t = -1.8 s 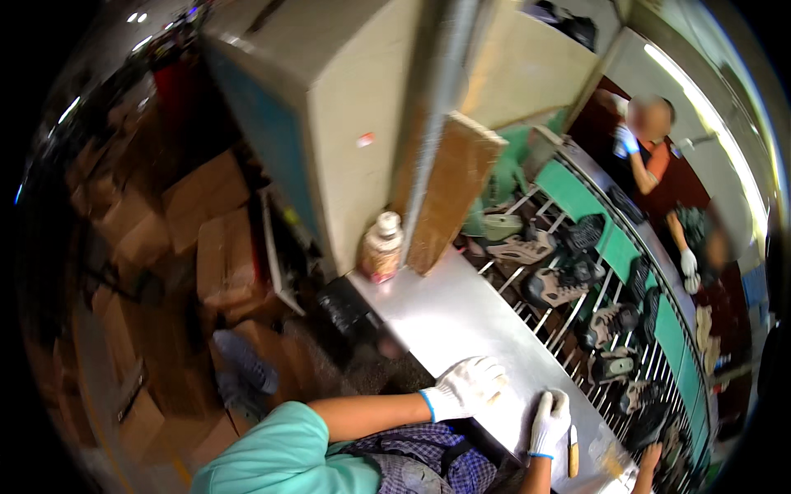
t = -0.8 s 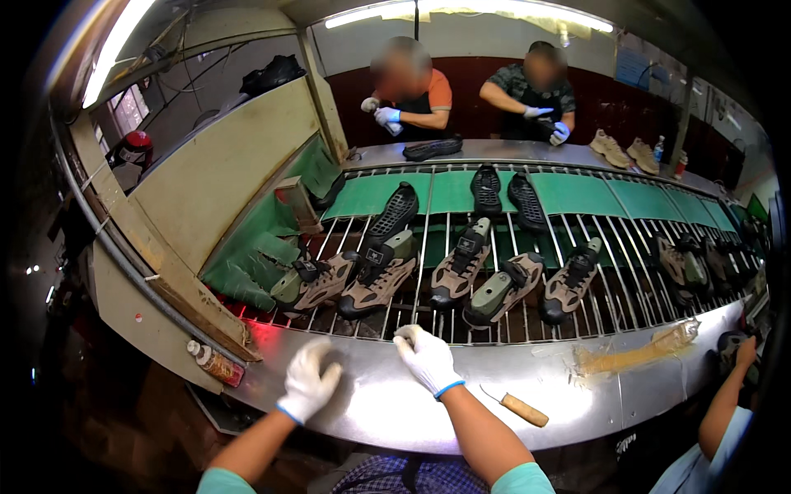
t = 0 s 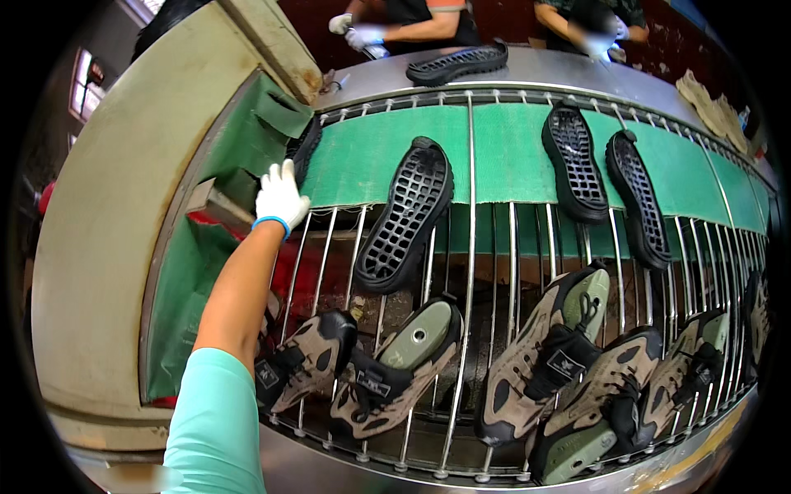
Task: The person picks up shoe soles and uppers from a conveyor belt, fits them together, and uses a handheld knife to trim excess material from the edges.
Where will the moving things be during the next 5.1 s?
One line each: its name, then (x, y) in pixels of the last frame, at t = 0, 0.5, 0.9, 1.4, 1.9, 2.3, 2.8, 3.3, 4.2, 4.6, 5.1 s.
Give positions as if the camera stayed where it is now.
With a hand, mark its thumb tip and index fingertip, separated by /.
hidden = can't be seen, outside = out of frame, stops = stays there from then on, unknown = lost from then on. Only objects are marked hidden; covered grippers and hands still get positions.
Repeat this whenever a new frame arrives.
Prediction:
black rubber sole: (303, 148) (319, 161) (356, 177) outside outside (323, 487) (320, 484) outside outside outside (257, 457)
black rubber sole: (404, 215) (404, 215) (404, 215) (404, 215) (404, 215) (378, 226) (369, 463) outside outside outside (390, 487)
left hand: (298, 198)/(286, 161) (318, 202)/(329, 171) (361, 251)/(376, 226) outside outside (308, 476)/(299, 462) (299, 468)/(292, 452) outside/(345, 480) (203, 248)/(247, 189) outside outside/(271, 493)
right hand: outside outside outside (446, 465)/(477, 432) (400, 294)/(419, 243) (398, 270)/(412, 253) outside outside outside outside (543, 328)/(533, 323)

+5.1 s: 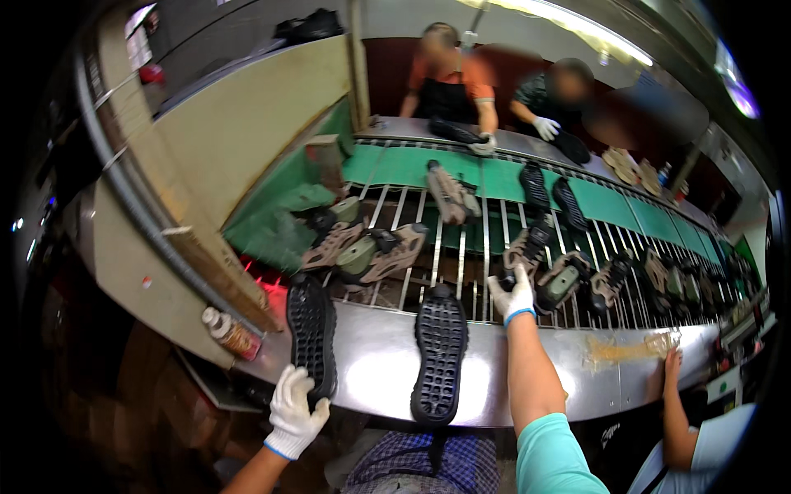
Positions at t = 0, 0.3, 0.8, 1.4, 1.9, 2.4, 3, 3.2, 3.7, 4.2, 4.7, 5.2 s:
black rubber sole: (439, 353) (439, 353) (435, 351) (438, 394) (443, 425) (437, 453) (430, 452) (428, 453) (428, 441) (441, 427) (445, 427) (454, 428)
tan and black shoe upper on a green last: (525, 249) (521, 254) (519, 443) (488, 459) (459, 480) (462, 483) (457, 483) (456, 483) (454, 483) stops
left hand: (322, 401)/(308, 386) (361, 407)/(345, 381) (435, 306)/(427, 272) (448, 334)/(448, 334) (473, 410)/(471, 415) (491, 427)/(481, 428) (481, 424)/(481, 423) (479, 424)/(478, 423) (474, 424)/(473, 423) (465, 440)/(474, 421) (435, 451)/(435, 435) (443, 445)/(449, 434)
right hand: (518, 265)/(511, 265) (530, 269)/(526, 268) (561, 408)/(548, 390) (513, 440)/(483, 433) (480, 467)/(456, 463) (488, 461)/(457, 457) (488, 456)/(460, 451) (478, 457)/(456, 452) (470, 460)/(457, 451) (468, 470)/(456, 459) (458, 484)/(448, 469) (469, 477)/(452, 460)

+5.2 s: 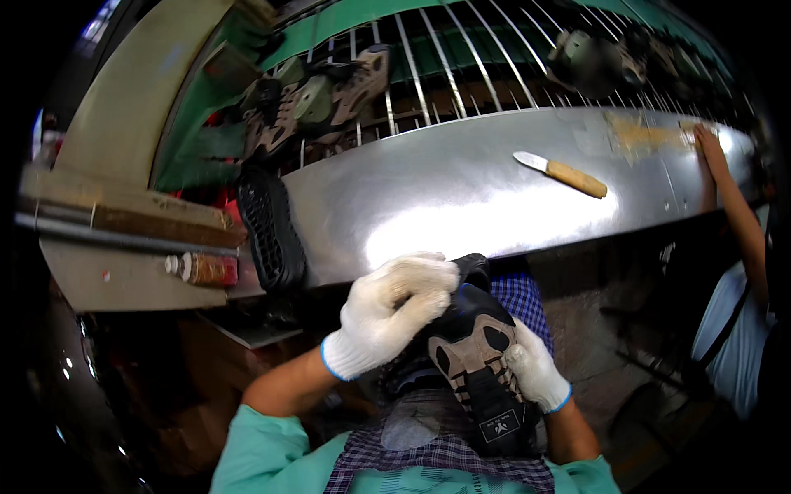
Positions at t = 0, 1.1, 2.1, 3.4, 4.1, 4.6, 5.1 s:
black rubber sole: (463, 274) (552, 289) (462, 236) (536, 320) (545, 347) (528, 290) hidden
tan and black shoe upper on a green last: (477, 364) (544, 367) (489, 331) (490, 371) (490, 378) (493, 371) hidden
left hand: (444, 304)/(451, 285) (503, 329)/(546, 259) (461, 311)/(464, 173) (494, 326)/(500, 242) (534, 238)/(499, 252) (450, 203)/(478, 223) (501, 173)/(515, 156)
right hand: (507, 343)/(487, 319) (557, 313)/(529, 302) (533, 263)/(513, 255) (503, 240)/(489, 204) (543, 281)/(525, 254) (541, 388)/(546, 308) (506, 293)/(472, 205)

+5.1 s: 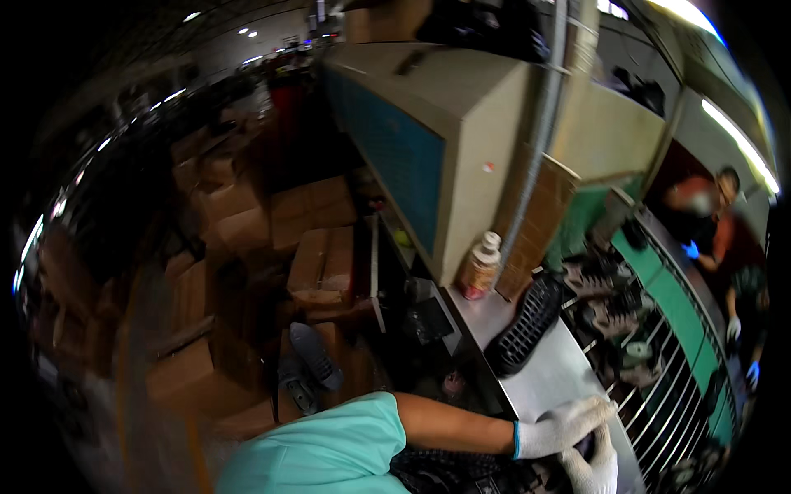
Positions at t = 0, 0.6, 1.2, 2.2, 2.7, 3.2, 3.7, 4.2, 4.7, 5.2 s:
left hand: (606, 408)/(605, 411) (496, 472)/(509, 465) (579, 483)/(602, 457) (565, 481)/(572, 474) outside outside outside outside (548, 485)/outside outside
right hand: (565, 438)/(587, 405) outside/(617, 480) (569, 470)/(579, 452) outside outside outside outside outside outside outside

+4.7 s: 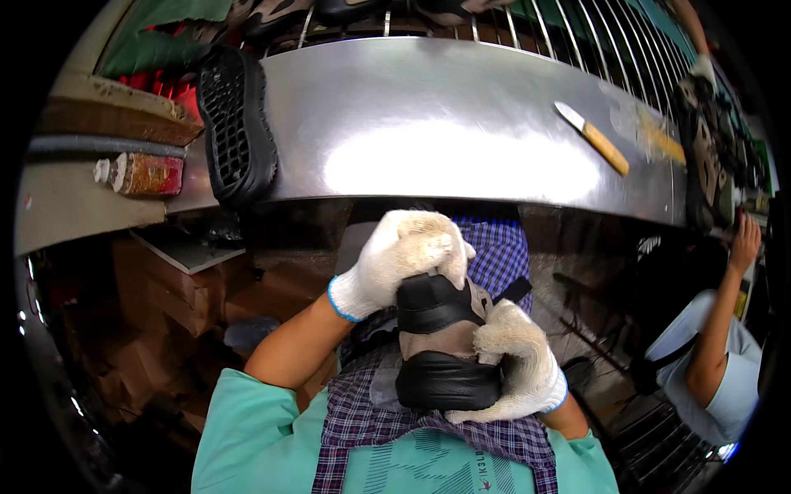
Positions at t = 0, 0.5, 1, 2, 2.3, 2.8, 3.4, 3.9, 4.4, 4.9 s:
black rubber sole: (447, 382) (475, 394) (469, 354) (688, 137) (631, 32) (624, 40) (514, 115) (411, 89) (431, 88) (450, 87)
tan and black shoe upper on a green last: (441, 319) (472, 340) (453, 298) (574, 123) (543, 31) (557, 62) (489, 166) (409, 135) (437, 142) (443, 147)
knife with a wooden handle: (593, 138) (593, 138) (593, 138) (593, 138) (593, 138) (593, 138) (593, 138) (593, 138) (590, 139) (516, 150)
left hand: (445, 244)/(458, 274) (482, 285)/(479, 298) (428, 204)/(450, 247) (579, 260)/(517, 25) (547, 122)/outside (562, 132)/outside (534, 258)/(553, 239) (505, 257)/(517, 227) (404, 172)/(395, 74) (414, 162)/(409, 77)
right hand: (451, 420)/(467, 341) (501, 400)/(553, 312) (499, 381)/(532, 279) (746, 152)/(653, 1) (668, 8)/outside (620, 81)/(632, 33) (608, 190)/(609, 152) (525, 119)/(539, 83) (595, 180)/(596, 144) (516, 190)/(509, 136)

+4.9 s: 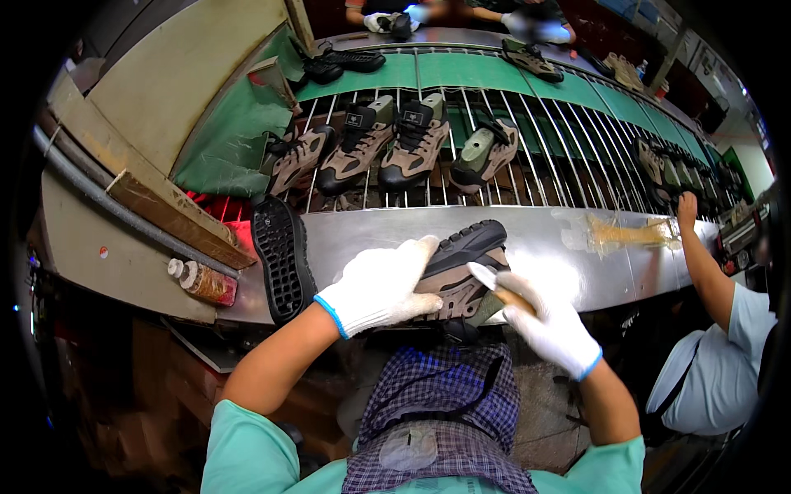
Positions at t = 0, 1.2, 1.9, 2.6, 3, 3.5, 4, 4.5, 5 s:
black rubber sole: (455, 247) (363, 257) (415, 248) (416, 250) (418, 249) (411, 249) (423, 241) (401, 253) (393, 254)
tan and black shoe upper on a green last: (452, 291) (425, 282) (415, 290) (406, 283) (404, 282) (403, 293) (408, 283) (401, 285) (400, 279)
knife with a wooden handle: (501, 288) (437, 388) (433, 268) (381, 304) (388, 298) (423, 291) (435, 260) (394, 310) (364, 304)
left hand: (433, 304)/(426, 241) (370, 298)/(339, 254) (404, 312)/(382, 249) (388, 312)/(378, 250) (383, 308)/(377, 244) (391, 308)/(376, 239) (413, 296)/(399, 230) (381, 311)/(370, 241) (367, 332)/(349, 268)
right hand: (504, 314)/(496, 277) (431, 360)/(437, 304) (460, 276)/(476, 258) (395, 316)/(416, 308) (396, 310)/(409, 296) (434, 307)/(457, 288) (448, 283)/(468, 275) (415, 321)/(428, 300) (389, 316)/(407, 304)

